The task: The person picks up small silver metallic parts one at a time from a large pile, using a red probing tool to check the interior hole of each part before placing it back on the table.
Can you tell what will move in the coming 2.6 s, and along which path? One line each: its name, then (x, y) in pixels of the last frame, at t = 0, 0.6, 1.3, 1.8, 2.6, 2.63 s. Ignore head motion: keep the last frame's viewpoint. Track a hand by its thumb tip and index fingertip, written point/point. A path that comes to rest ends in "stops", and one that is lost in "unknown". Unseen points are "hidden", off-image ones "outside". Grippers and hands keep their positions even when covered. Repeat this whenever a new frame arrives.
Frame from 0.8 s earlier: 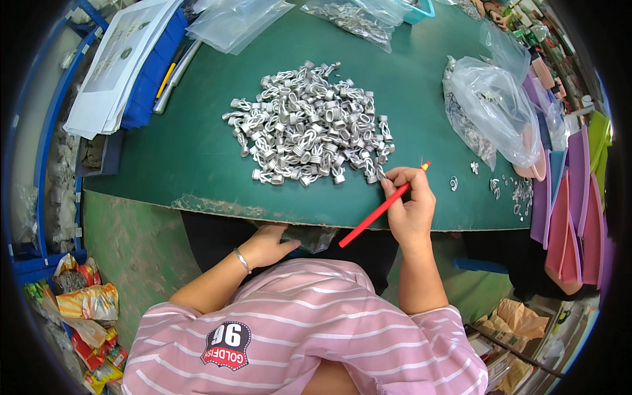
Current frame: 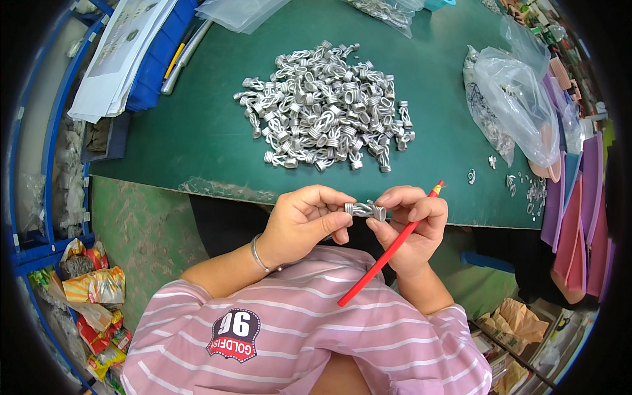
red probing tool: (391, 246) (390, 201) (387, 242) (380, 184) (386, 244) (384, 243)
small silver metal part: (365, 210) (318, 202) (325, 197) (315, 200) (321, 214) (320, 213)
small silver metal part: (383, 160) (387, 158) (367, 197) (314, 190) (324, 204) (322, 203)
small silver metal part: hidden (376, 145) (376, 145) (375, 146) (361, 206) (359, 204)
left hand: (344, 215)/(352, 202) (342, 208)/(335, 200) (342, 199)/(350, 191) (340, 203)/(333, 197) (353, 217)/(353, 198) (352, 216)/(352, 196)
right hand: (372, 222)/(409, 216) (392, 170)/(410, 174) (367, 215)/(410, 211) (375, 158)/(396, 161) (370, 208)/(395, 208) (370, 208)/(396, 208)

